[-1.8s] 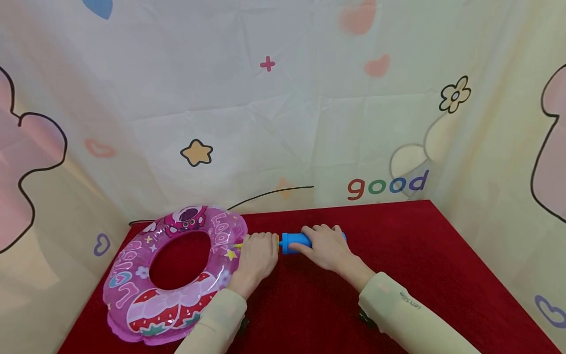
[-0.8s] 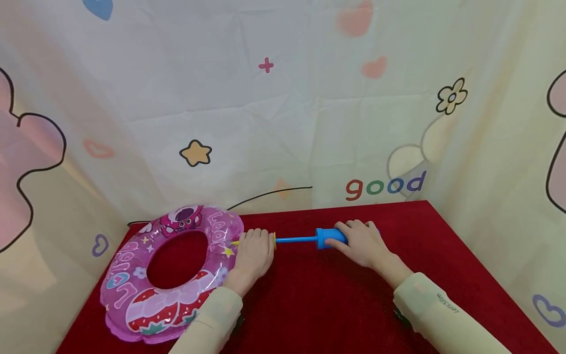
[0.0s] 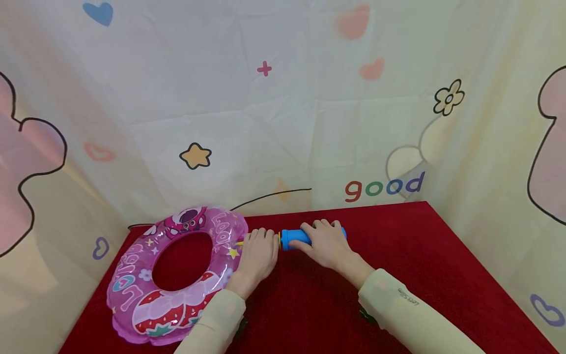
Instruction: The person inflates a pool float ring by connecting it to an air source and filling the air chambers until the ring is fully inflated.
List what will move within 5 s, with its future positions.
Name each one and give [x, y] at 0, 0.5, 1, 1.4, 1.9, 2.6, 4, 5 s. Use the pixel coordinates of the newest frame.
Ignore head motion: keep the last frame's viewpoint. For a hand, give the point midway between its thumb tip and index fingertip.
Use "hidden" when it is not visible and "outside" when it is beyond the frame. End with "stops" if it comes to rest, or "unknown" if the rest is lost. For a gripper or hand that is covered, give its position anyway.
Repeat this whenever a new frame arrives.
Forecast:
blue and yellow hand pump: [294, 240] [309, 238] [308, 238] [293, 239] [301, 239] [312, 237] [313, 240] [291, 240]
right hand: [299, 233] [323, 233] [321, 231] [298, 233] [312, 233] [328, 230] [331, 232] [295, 234]

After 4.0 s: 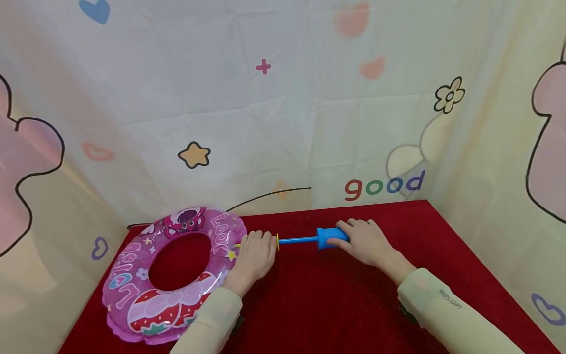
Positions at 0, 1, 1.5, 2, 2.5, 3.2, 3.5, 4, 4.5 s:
blue and yellow hand pump: [313, 239] [291, 239] [305, 238] [316, 234] [306, 235] [299, 246] [313, 244] [320, 240] [303, 241]
right hand: [332, 231] [295, 233] [318, 232] [340, 225] [318, 227] [307, 238] [326, 236] [342, 231] [312, 233]

